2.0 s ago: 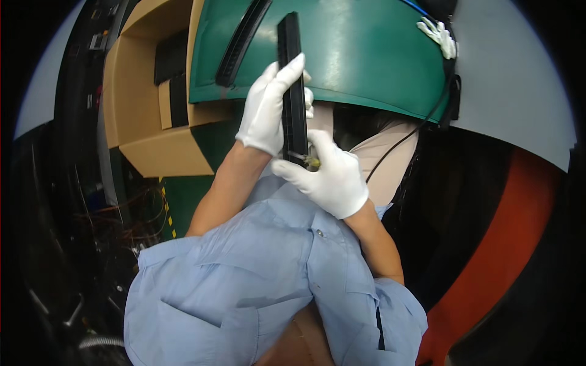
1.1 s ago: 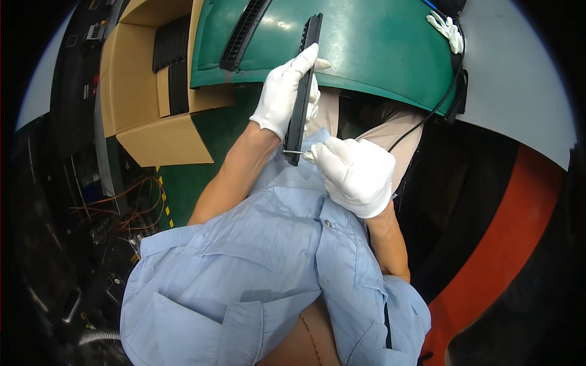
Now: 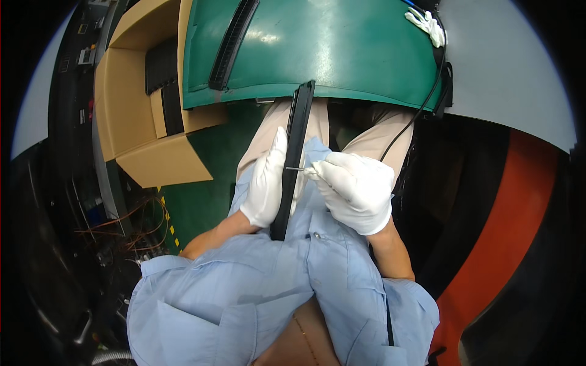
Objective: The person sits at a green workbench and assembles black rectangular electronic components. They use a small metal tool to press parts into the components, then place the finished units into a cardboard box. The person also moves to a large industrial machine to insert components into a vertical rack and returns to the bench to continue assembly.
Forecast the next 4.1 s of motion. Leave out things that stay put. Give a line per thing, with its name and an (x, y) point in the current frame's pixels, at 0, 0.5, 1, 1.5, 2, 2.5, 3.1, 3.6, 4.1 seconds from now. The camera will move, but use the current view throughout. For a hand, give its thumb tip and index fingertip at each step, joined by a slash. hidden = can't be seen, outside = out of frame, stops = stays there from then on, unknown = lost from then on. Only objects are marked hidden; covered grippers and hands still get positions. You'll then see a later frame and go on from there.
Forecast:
black plastic grille: (293, 160) (301, 167) (306, 153) (301, 142) (304, 143) (312, 155) (318, 72) (297, 103) (284, 92)
metal scraper with yellowish handle: (309, 171) (336, 112) (377, 110) (329, 128) (322, 174) (336, 125) (364, 165) (309, 119) (297, 190)
left hand: (275, 129)/(298, 170) (282, 139)/(298, 184) (284, 131)/(304, 158) (273, 85)/(300, 142) (278, 86)/(300, 145) (266, 108)/(331, 132) (255, 30)/(231, 22) (307, 57)/(323, 75) (292, 48)/(306, 65)
right hand: (318, 173)/(320, 168) (347, 117)/(352, 114) (346, 100)/(349, 81) (337, 129)/(339, 121) (339, 178)/(334, 166) (337, 136)/(347, 127) (345, 132)/(349, 117) (319, 123)/(322, 120) (307, 188)/(306, 186)

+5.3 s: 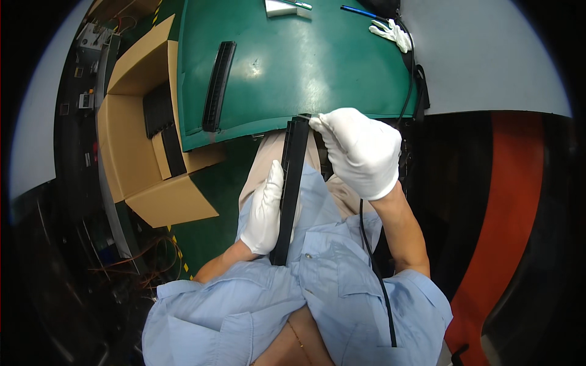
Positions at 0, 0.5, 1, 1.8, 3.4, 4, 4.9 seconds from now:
black plastic grille: (290, 188) (282, 150) (288, 172) (282, 174) (250, 154) (238, 154) (272, 130)
metal scraper with yellowish handle: (313, 119) (304, 159) (303, 178) (306, 150) (311, 193) (347, 70) (338, 69)
left hand: (267, 161)/(285, 207) (249, 116)/(292, 139) (260, 126)/(285, 170) (241, 135)/(281, 170) (207, 116)/(225, 110) (176, 122)/(194, 118) (218, 95)/(195, 92)
right hand: (319, 124)/(327, 122) (266, 162)/(271, 120) (326, 183)/(312, 175) (315, 155)/(309, 147) (286, 194)/(285, 173) (319, 65)/(310, 51) (284, 149)/(287, 135)

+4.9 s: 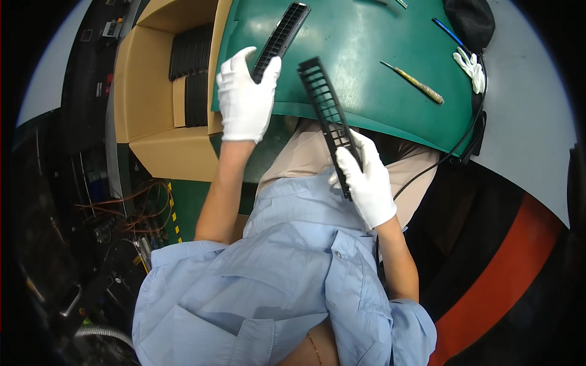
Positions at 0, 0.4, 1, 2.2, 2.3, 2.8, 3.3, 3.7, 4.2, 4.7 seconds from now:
black plastic grille: (330, 124) (349, 130) (358, 130) (335, 119) (334, 119) (329, 140) (354, 169) (354, 175) (351, 179) (352, 183)
black plastic grille: (279, 42) (279, 46) (298, 108) (323, 115) (321, 115) (326, 141) (350, 169) (350, 176) (348, 179) (349, 183)
left hand: (279, 61)/(249, 49) (268, 78)/(254, 55) (283, 109)/(304, 116) (334, 136)/(330, 136) (337, 146)/(330, 140) (334, 161)/(334, 155) (352, 201)/(349, 192) (350, 206)/(348, 197) (351, 205)/(350, 202) (345, 181)/(353, 201)
right hand: (339, 151)/(342, 133) (371, 139)/(346, 147) (364, 143)/(334, 144) (324, 166)/(333, 140) (325, 168)/(334, 142) (353, 148)/(349, 133) (397, 122)/(366, 112) (394, 119)/(371, 113) (388, 123)/(370, 120) (389, 126)/(375, 123)

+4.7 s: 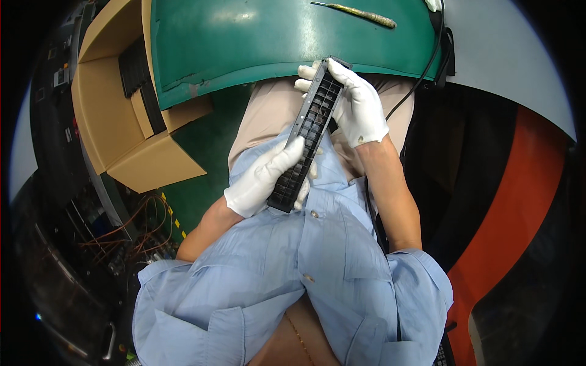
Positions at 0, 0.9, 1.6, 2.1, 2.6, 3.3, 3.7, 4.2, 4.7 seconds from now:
black plastic grille: (309, 134) (307, 134) (315, 122) (303, 123) (301, 96) (184, 93) (158, 93) (139, 111) (150, 106)
black plastic grille: (308, 135) (305, 135) (300, 116) (300, 122) (299, 97) (158, 86) (154, 92) (137, 112) (148, 107)
left hand: (296, 133)/(318, 153) (273, 117)/(323, 149) (288, 116)/(331, 138) (293, 168)/(320, 157) (297, 151)/(287, 128) (154, 80)/(180, 84) (160, 94)/(169, 89) (144, 114)/(136, 118) (153, 108)/(144, 112)
right hand: (334, 62)/(320, 64) (334, 59)/(316, 61) (338, 34)/(328, 41) (339, 39)/(320, 48) (330, 33)/(318, 39) (197, 18)/(204, 1) (161, 30)/(182, 8) (393, 98)/(398, 77) (455, 193)/(463, 187)

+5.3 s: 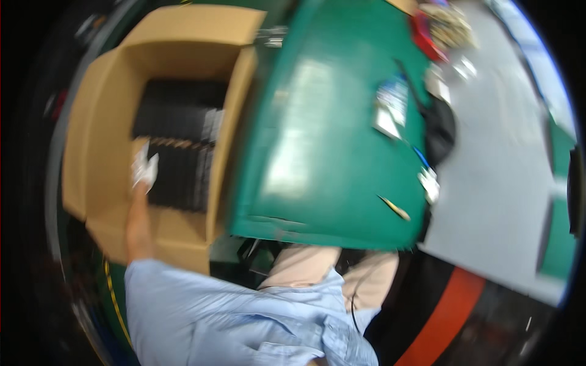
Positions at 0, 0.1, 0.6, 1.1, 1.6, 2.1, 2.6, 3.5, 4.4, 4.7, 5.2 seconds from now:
orange sliding machine door with window: (467, 325) (467, 325) (467, 325) (527, 271) (561, 244) (555, 236) (517, 244) (548, 234) (532, 232) (528, 231) (535, 237)
left hand: (154, 156)/(144, 145) (150, 151)/(135, 155) (467, 244)/(478, 220) (476, 346)/(482, 334) (499, 304)/(497, 304) (497, 304)/(496, 301) (501, 284)/(498, 283) (498, 300)/(497, 300) (499, 293)/(497, 290) (499, 291)/(496, 288) (497, 290)/(494, 286)
right hand: (441, 358)/(435, 361) outside outside (490, 343)/(492, 341) (510, 315)/(507, 311) (521, 321)/(521, 321) (490, 352)/(489, 351) (522, 317)/(520, 317) (524, 315)/(522, 315) (521, 316)/(519, 315) (524, 310)/(522, 310)

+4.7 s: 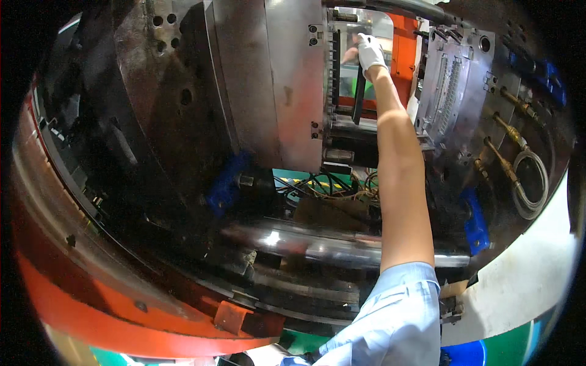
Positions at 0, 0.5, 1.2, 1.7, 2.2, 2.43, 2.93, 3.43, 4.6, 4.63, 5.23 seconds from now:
orange sliding machine door with window: (96, 307) (85, 341) (130, 182) (336, 216) (389, 241) (386, 242) (274, 284) stops
black plastic grille: (360, 85) (357, 80) (474, 150) hidden hidden hidden outside outside outside stops
black plastic grille: (336, 73) (336, 73) (423, 108) hidden hidden hidden outside outside outside stops
left hand: (180, 307)/(182, 310) (182, 309)/(185, 309) (213, 360)/(223, 347) outside (491, 365)/(485, 354) outside/(487, 354) unknown
right hand: (350, 35)/(352, 39) (337, 35)/(342, 36) (444, 31)/(442, 42) unknown

